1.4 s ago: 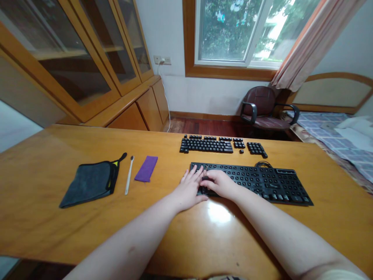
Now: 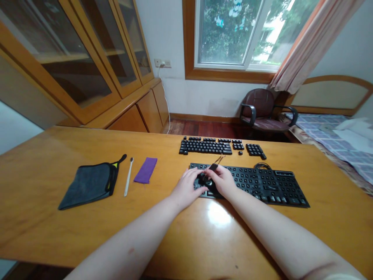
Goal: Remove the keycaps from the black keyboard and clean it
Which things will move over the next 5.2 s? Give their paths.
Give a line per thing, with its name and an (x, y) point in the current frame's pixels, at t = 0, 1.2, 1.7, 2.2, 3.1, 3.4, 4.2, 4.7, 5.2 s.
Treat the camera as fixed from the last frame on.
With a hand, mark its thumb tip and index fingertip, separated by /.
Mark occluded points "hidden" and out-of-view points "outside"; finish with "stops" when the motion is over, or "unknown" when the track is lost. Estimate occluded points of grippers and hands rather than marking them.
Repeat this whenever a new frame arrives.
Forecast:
keycap puller: (213, 168) (213, 171) (214, 171) (213, 173) (210, 174) (212, 177) (210, 182) (214, 177) (213, 176)
small black keycap: (202, 180) (192, 176) (194, 178) (194, 180) (195, 181) (192, 175) (188, 173) (182, 141) (191, 158)
left hand: (205, 189)/(204, 172) (198, 178)/(197, 171) (200, 181)/(198, 174) (202, 183)/(201, 176) (202, 183)/(203, 178) (197, 177)/(198, 169) (193, 173)/(192, 167) (184, 141)/(186, 136) (192, 160)/(194, 158)
right hand: (206, 171)/(205, 172) (203, 176)/(202, 175) (204, 177)/(202, 176) (203, 177)/(203, 177) (201, 180)/(200, 180) (202, 178)/(199, 176) (200, 184)/(199, 185) (203, 177)/(201, 178) (203, 175)/(202, 176)

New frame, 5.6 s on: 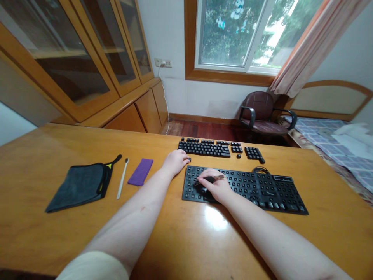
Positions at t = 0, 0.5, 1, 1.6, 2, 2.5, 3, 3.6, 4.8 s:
left hand: (189, 161)/(190, 160) (188, 157)/(189, 157) (185, 157)/(187, 151) (186, 157)/(187, 151) (187, 157)/(187, 154) (186, 155)/(187, 153) (208, 204)/(209, 174) (208, 208)/(209, 179) (206, 209)/(207, 176)
right hand: (200, 179)/(199, 181) (200, 179)/(199, 180) (200, 179)/(199, 181) (200, 179)/(199, 180) (199, 179)/(199, 180) (200, 178)/(199, 180) (204, 183)/(208, 183) (200, 182)/(203, 183) (198, 188)/(198, 186)

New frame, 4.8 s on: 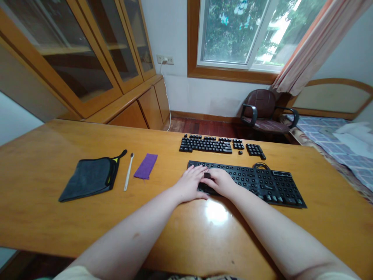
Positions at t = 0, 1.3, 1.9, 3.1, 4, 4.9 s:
keycap puller: (207, 176) (205, 177) (202, 182) (208, 181) hidden (227, 183)
left hand: (208, 201)/(209, 170) (208, 200)/(209, 170) (207, 201)/(210, 171) (213, 193)/(214, 185) (213, 193)/(215, 188) (213, 192)/(212, 185)
right hand: (201, 181)/(201, 180) (203, 177)/(203, 179) (202, 186)/(204, 188) (207, 184)/(210, 188) unknown

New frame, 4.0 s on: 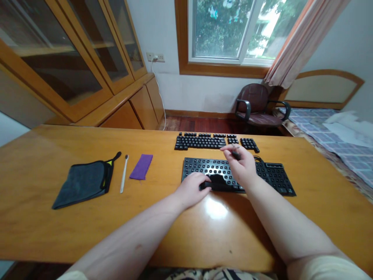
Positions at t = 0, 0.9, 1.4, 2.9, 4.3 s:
keycap puller: hidden (222, 178) (222, 175) (207, 150) (205, 149)
black spacebar keycap: (217, 184) (213, 184) (211, 180) (200, 151) (197, 149)
left hand: (210, 189)/(212, 184) (209, 187)/(208, 181) (207, 183)/(207, 177) (186, 159)/(187, 160) (187, 159)/(188, 160)

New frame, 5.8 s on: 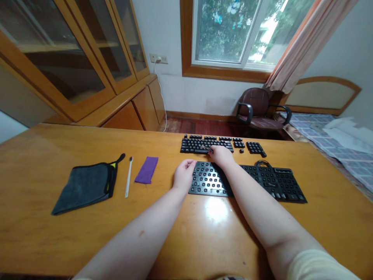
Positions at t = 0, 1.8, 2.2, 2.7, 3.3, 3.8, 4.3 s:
black keyboard: (247, 181) (225, 185) stops
keycap puller: (210, 150) (285, 158) (225, 183) (221, 184) (217, 199) (220, 198) (221, 198)
left hand: (195, 162)/(196, 163) (213, 189)/(212, 169) (221, 205)/(219, 175) stops
right hand: (209, 152)/(211, 153) (278, 161)/(270, 163) (219, 186)/(216, 185) (218, 188)/(219, 190) (217, 203)/(214, 201) (219, 200)/(215, 202) (221, 198)/(216, 199)

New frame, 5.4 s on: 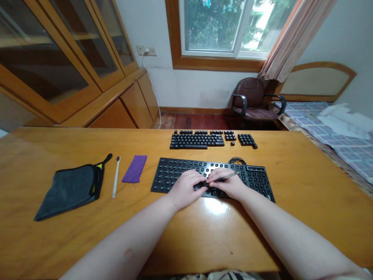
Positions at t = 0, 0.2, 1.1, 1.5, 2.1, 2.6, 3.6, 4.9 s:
keycap puller: (220, 180) (221, 177) (223, 181) (221, 178) (221, 179) (221, 189) (220, 190) (222, 180)
left hand: (207, 188)/(209, 183) (207, 188)/(209, 179) (204, 187)/(207, 181) (206, 187)/(207, 175) (207, 190)/(208, 180) (206, 185)/(209, 180) (203, 185)/(209, 171) (203, 183)/(207, 173)

